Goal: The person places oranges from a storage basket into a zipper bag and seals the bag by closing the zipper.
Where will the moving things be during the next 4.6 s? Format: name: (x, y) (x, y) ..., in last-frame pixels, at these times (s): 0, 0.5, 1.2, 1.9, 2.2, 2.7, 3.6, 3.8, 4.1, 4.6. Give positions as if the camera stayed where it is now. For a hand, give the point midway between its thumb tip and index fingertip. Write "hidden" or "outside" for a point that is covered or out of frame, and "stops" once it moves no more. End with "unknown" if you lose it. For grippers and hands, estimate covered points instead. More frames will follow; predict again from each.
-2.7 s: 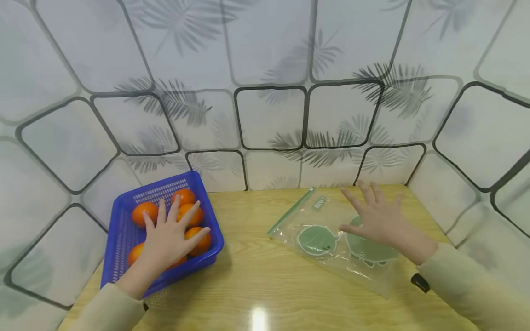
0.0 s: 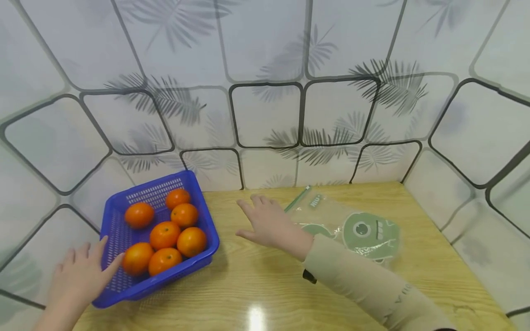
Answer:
left hand: (114, 244) (118, 249) (107, 254) (105, 255) (108, 252) (111, 246) (115, 237) stops
right hand: (236, 216) (224, 223) (216, 228) (214, 233) (214, 235) (210, 238) (207, 251) (206, 253) stops

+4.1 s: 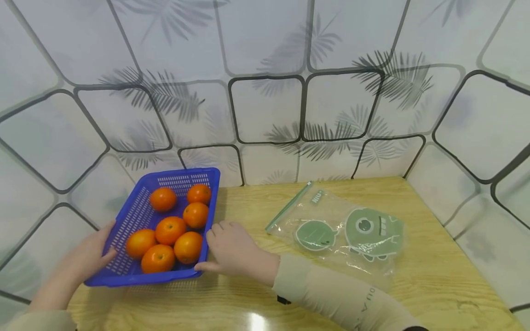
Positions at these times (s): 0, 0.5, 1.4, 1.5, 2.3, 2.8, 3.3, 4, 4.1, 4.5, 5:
left hand: (115, 235) (115, 235) (115, 235) (115, 235) (144, 217) (160, 207) (182, 198) (213, 192) (218, 192) (236, 189) (257, 192)
right hand: (206, 253) (207, 254) (207, 255) (207, 253) (221, 233) (235, 224) (253, 215) (272, 208) (275, 208) (283, 203) (288, 204)

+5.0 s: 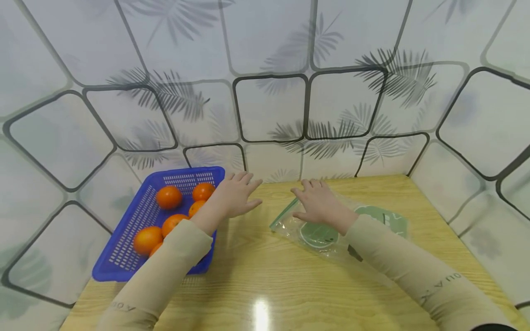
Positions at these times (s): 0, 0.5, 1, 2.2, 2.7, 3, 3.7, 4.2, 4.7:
clear zipper bag with green print: (343, 234) (343, 234) (343, 234) (342, 227) (342, 224) (344, 222) (348, 220) (345, 222) (343, 223)
left hand: (261, 190) (269, 189) (278, 198) (280, 222) (280, 226) (279, 222) (280, 217) (282, 209) (279, 207)
right hand: (292, 202) (294, 202) (295, 203) (299, 207) (302, 210) (302, 205) (303, 198) stops

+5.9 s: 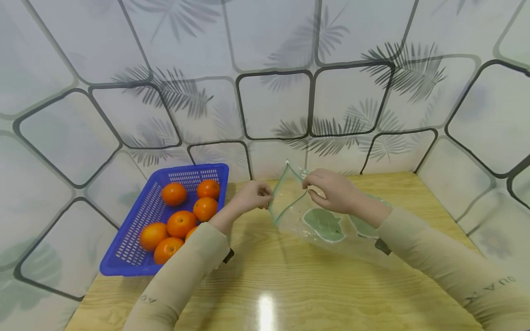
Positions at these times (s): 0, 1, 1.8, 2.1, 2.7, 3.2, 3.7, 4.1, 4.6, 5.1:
clear zipper bag with green print: (338, 220) (336, 218) (327, 219) (325, 217) (322, 212) (323, 209) (323, 211) stops
left hand: (273, 199) (271, 193) (269, 184) (267, 183) (256, 185) (253, 185) (256, 188) (256, 189) stops
right hand: (305, 191) (305, 188) (292, 192) (289, 192) (296, 186) (298, 181) (296, 182) (293, 184) (292, 184) (291, 189)

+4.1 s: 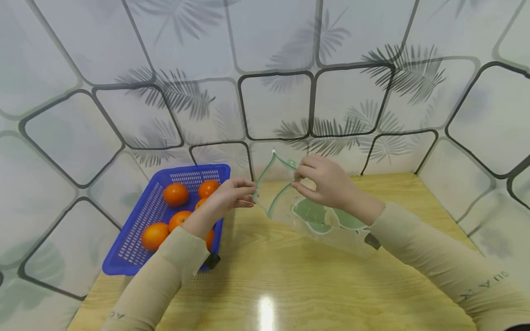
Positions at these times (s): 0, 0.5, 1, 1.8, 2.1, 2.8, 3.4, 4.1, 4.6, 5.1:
left hand: (257, 189) (258, 191) (259, 192) (254, 193) (256, 193) (252, 195) (233, 193) (216, 193) (208, 194) (203, 197)

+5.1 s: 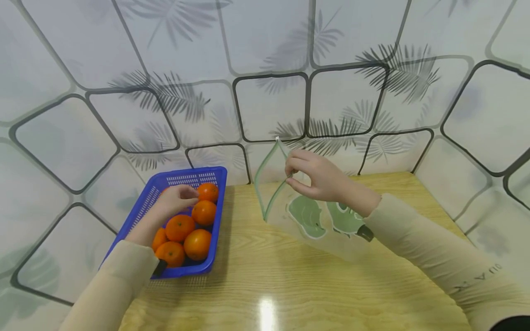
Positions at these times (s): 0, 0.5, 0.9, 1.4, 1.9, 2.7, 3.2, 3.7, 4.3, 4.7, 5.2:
clear zipper bag with green print: (317, 211) (317, 210) (316, 211) (316, 212) (316, 211) (315, 211) (312, 209) (308, 210) (305, 209) stops
orange: (180, 228) (180, 228) (180, 228) (180, 228) (181, 227) (179, 226) (179, 224) (178, 217) (182, 204) (190, 194) (196, 187)
left hand: (199, 199) (191, 213) (186, 219) (184, 222) (185, 223) (183, 220) (183, 222) (185, 218) (193, 202) (201, 195) (209, 187)
right hand: (287, 179) (286, 180) (285, 182) (284, 182) (284, 182) (283, 181) (280, 180) (276, 181) (273, 181) stops

